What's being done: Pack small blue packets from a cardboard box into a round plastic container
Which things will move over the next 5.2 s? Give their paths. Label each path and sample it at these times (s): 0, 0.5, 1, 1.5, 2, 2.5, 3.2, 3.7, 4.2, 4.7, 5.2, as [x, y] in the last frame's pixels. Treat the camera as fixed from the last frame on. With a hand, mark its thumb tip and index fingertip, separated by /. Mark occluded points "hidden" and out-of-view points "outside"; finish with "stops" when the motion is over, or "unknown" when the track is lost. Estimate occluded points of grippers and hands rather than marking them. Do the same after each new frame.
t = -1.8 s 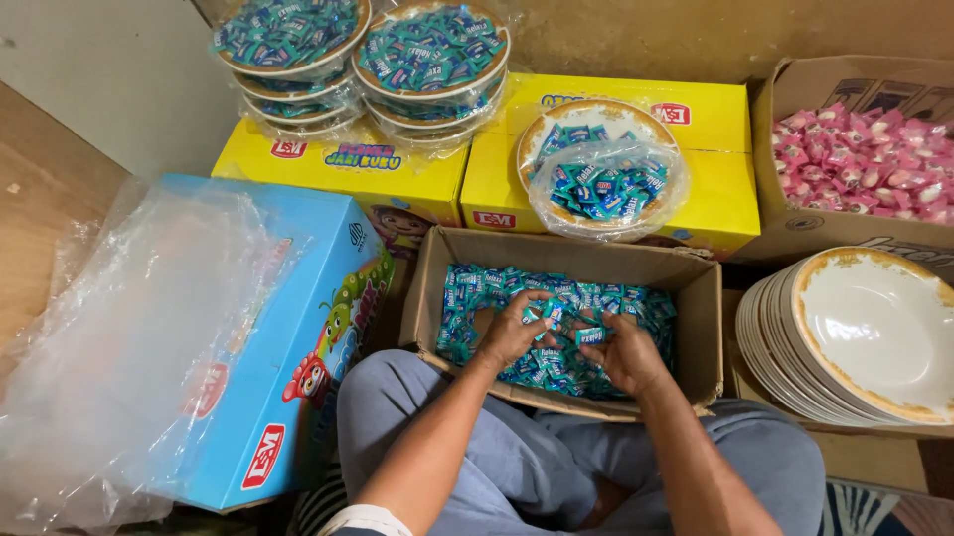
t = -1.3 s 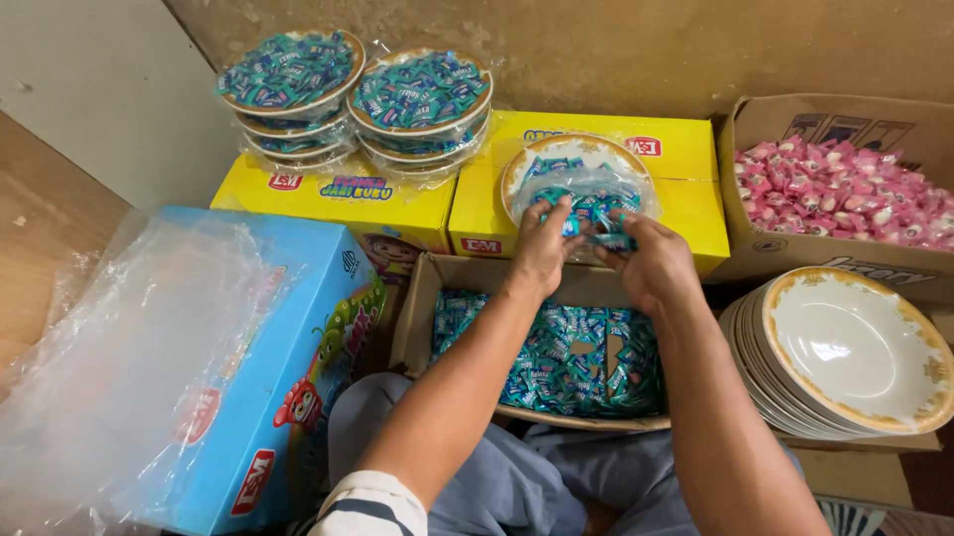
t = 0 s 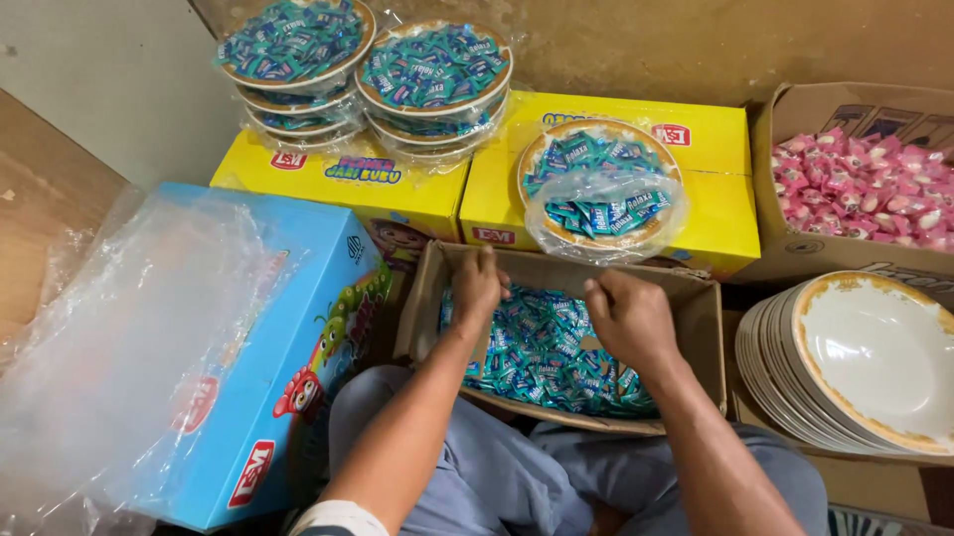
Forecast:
handful of blue packets: hidden hidden [522, 336] [527, 323] [528, 325] [544, 329] hidden hidden hidden hidden hidden
handful of blue packets: hidden hidden [576, 353] [581, 344] [587, 348] [611, 351] hidden hidden hidden hidden hidden
handful of blue packets: hidden hidden hidden hidden hidden hidden hidden hidden [535, 351] [526, 325] [529, 327]
handful of blue packets: hidden hidden hidden hidden hidden hidden hidden hidden [570, 358] [583, 333] [586, 338]
left hand: [487, 249]/[499, 261] [529, 393]/[529, 387] [532, 344]/[530, 331] [514, 315]/[531, 307] [528, 328]/[531, 303] [544, 319]/[550, 305] [543, 221]/[576, 248] [531, 375]/[537, 367] [540, 357]/[539, 340] [529, 324]/[529, 311] [527, 323]/[527, 313]
right hand: [587, 288]/[599, 302] [553, 406]/[542, 376] [575, 347]/[568, 326] [626, 314]/[580, 307] [581, 349]/[579, 321] [653, 315]/[611, 315] [670, 236]/[639, 239] [563, 391]/[555, 375] [574, 358]/[566, 345] [597, 339]/[588, 318] [605, 333]/[595, 319]

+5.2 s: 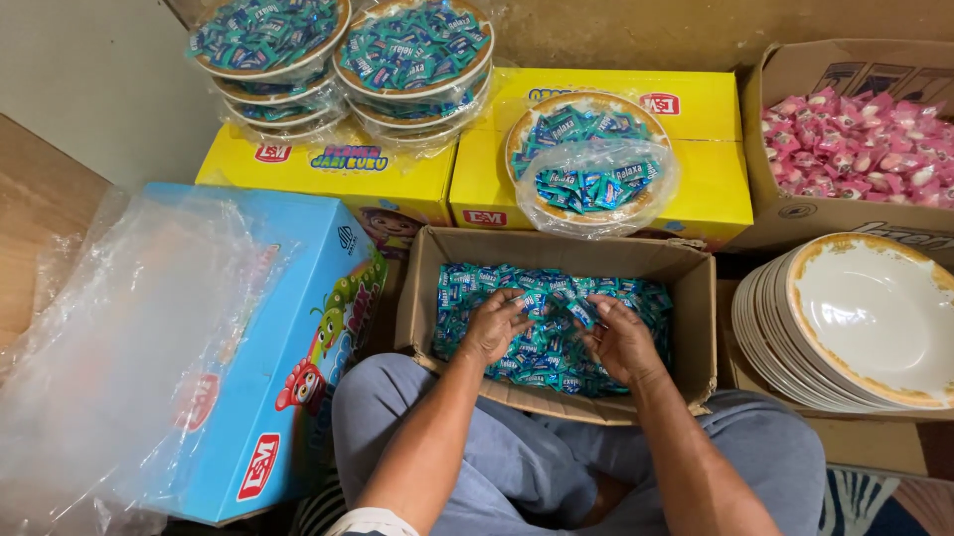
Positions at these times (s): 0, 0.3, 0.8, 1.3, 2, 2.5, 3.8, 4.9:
handful of blue packets: [525, 305] [528, 306] hidden hidden [525, 317] [585, 189] hidden hidden
handful of blue packets: [581, 313] [581, 316] [592, 317] [588, 318] [581, 329] [616, 196] hidden hidden
handful of blue packets: hidden hidden hidden hidden hidden hidden [564, 332] [579, 319]
left hand: [523, 301]/[522, 291] [526, 301]/[529, 288] [519, 357]/[524, 348] [514, 362]/[514, 368] [530, 310]/[530, 299] [575, 174]/[575, 176] [536, 336]/[534, 327] [533, 313]/[535, 288]
right hand: [600, 307]/[590, 294] [580, 317]/[586, 305] [580, 316]/[589, 305] [580, 319]/[586, 312] [589, 312]/[582, 312] [625, 196]/[626, 185] [565, 341]/[561, 320] [613, 307]/[575, 292]

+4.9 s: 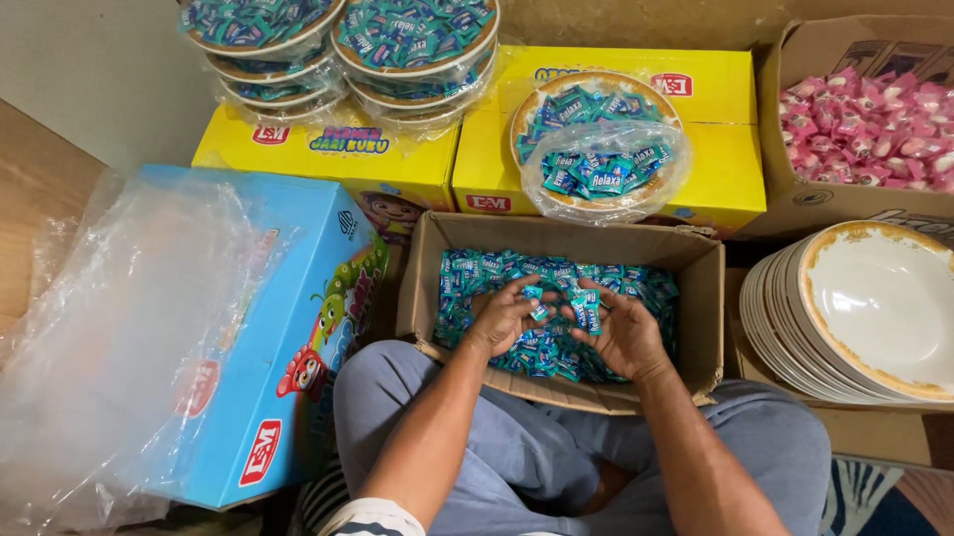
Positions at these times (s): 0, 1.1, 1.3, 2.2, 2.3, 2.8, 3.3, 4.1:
handful of blue packets: [534, 302] [546, 335] [550, 304] hidden hidden hidden hidden hidden
handful of blue packets: [584, 310] [600, 311] [612, 312] hidden hidden hidden hidden hidden
left hand: [537, 303]/[539, 277] [541, 327]/[543, 330] [546, 296]/[552, 300] [536, 179]/[558, 190] [513, 206]/[541, 233] [522, 362]/[532, 346] [537, 317]/[544, 305] [539, 295]/[538, 298]
right hand: [620, 297]/[581, 282] [625, 295]/[596, 289] [615, 325]/[611, 292] [635, 247]/[612, 242] [615, 278]/[596, 273] [572, 371]/[558, 346] [569, 330]/[566, 315] [643, 282]/[588, 287]

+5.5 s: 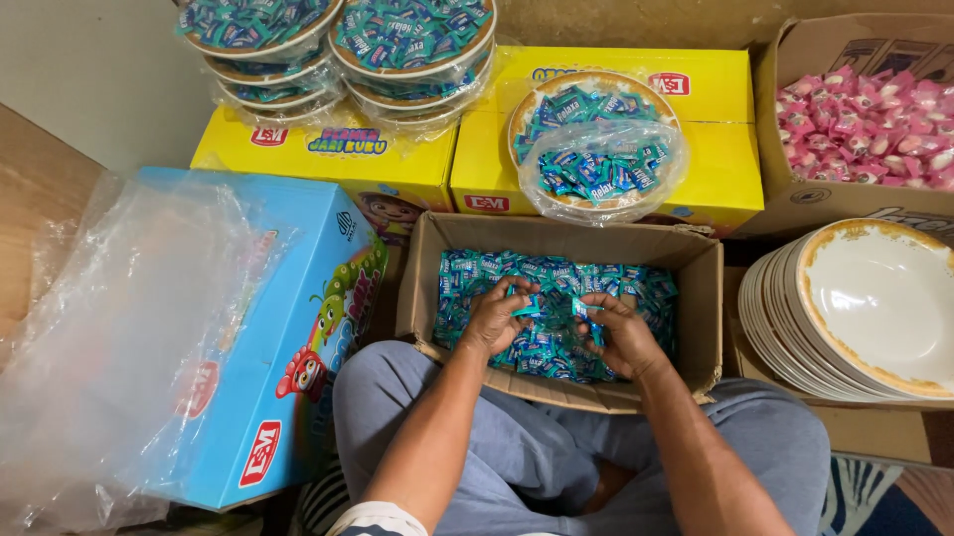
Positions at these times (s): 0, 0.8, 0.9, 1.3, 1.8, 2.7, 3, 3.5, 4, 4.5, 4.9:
handful of blue packets: [525, 304] [538, 333] [535, 323] [583, 185] hidden hidden hidden hidden hidden hidden hidden
handful of blue packets: [587, 316] [563, 339] [580, 323] [629, 196] hidden hidden hidden hidden hidden hidden hidden
left hand: [530, 302]/[525, 284] [552, 318]/[550, 314] [544, 311]/[545, 308] [577, 147]/[588, 162] [523, 155]/[533, 155] [522, 355]/[529, 331] [534, 372]/[543, 368] [532, 297]/[525, 288] [511, 265]/[533, 277] [523, 359]/[523, 361] [542, 360]/[540, 355]
right hand: [587, 313]/[582, 301] [574, 336]/[562, 325] [588, 324]/[578, 314] [664, 157]/[634, 168] [591, 201]/[574, 193] [582, 327]/[587, 296] [565, 367]/[562, 367] [600, 307]/[584, 276] [641, 285]/[598, 277] [648, 280]/[593, 276] [644, 277]/[594, 277]

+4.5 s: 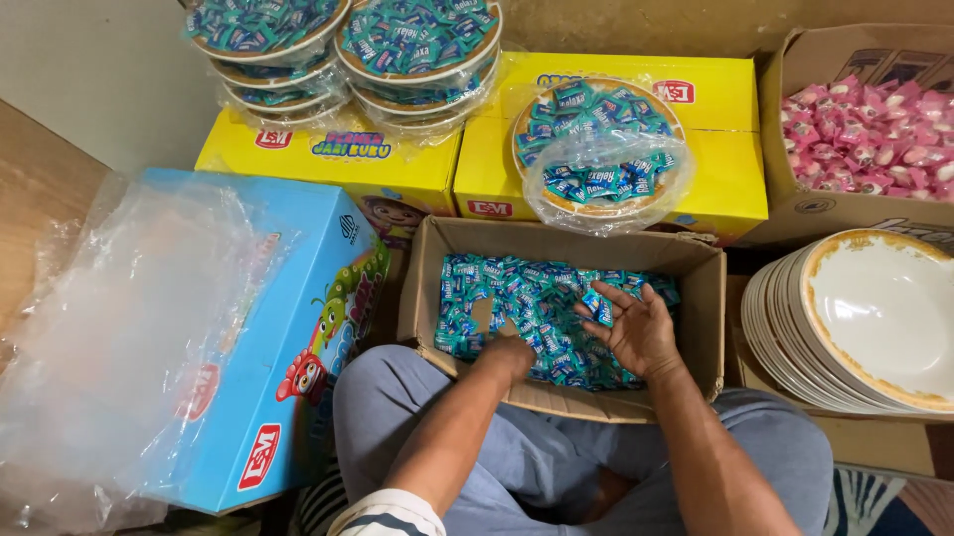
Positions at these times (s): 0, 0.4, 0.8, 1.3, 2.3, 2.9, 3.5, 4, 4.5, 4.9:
handful of blue packets: [530, 304] [534, 308] [539, 313] [596, 177] hidden hidden hidden hidden hidden hidden
handful of blue packets: [598, 307] [598, 307] [610, 316] [632, 186] hidden hidden hidden hidden hidden hidden
handful of blue packets: hidden hidden hidden hidden hidden [529, 318] [527, 296] stops
handful of blue packets: hidden hidden hidden hidden hidden [573, 326] [593, 318] [594, 314] [598, 318] [602, 329]
left hand: [523, 365]/[524, 367] [543, 367]/[540, 362] [542, 317]/[536, 309] [589, 142]/[576, 148] [531, 359]/[542, 346] [530, 324]/[536, 307] [525, 297]/[531, 275] [520, 298]/[529, 274] [523, 298]/[528, 275] [526, 292]/[525, 277]
right hand: [650, 289]/[595, 283] [646, 286]/[596, 284] [642, 294]/[609, 293] [677, 154]/[643, 156] [573, 370]/[560, 342] [584, 329]/[574, 304] [626, 305]/[587, 286] [594, 315]/[589, 289] [604, 308]/[598, 295] [605, 314]/[593, 305]

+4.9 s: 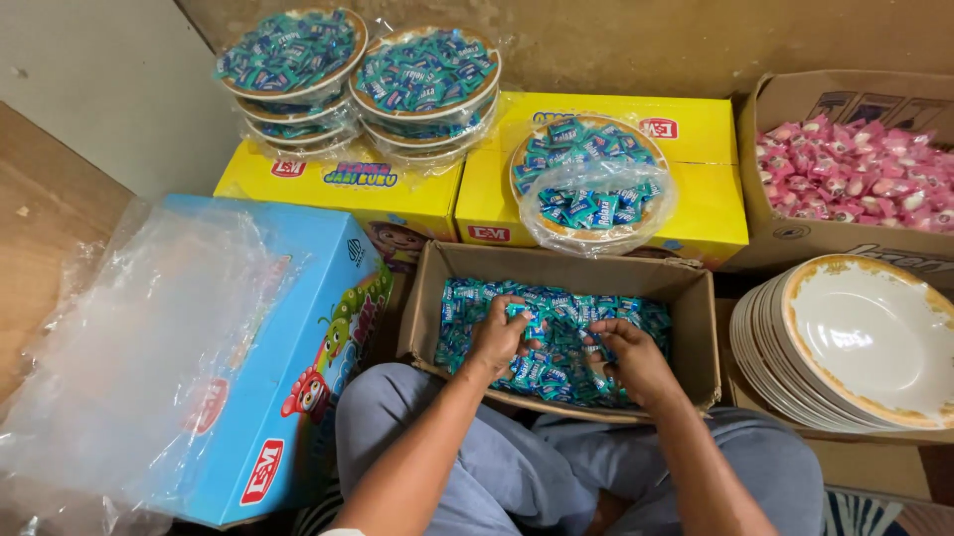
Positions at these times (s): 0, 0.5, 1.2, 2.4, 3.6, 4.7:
clear plastic bag: [596, 197] [596, 197] [596, 193] [596, 203] [596, 224] [595, 241]
handful of blue packets: [523, 319] [587, 199] hidden hidden hidden hidden
handful of blue packets: [599, 348] [621, 204] hidden hidden hidden hidden
left hand: [526, 313]/[525, 299] [578, 165]/[553, 174] [512, 197]/[521, 195] [524, 217]/[516, 214] [506, 264]/[499, 257] [503, 302]/[498, 301]
right hand: [602, 335]/[590, 326] [633, 164]/[630, 162] [634, 214]/[624, 197] [679, 230]/[688, 241] [695, 282]/[703, 275] [698, 315]/[709, 322]

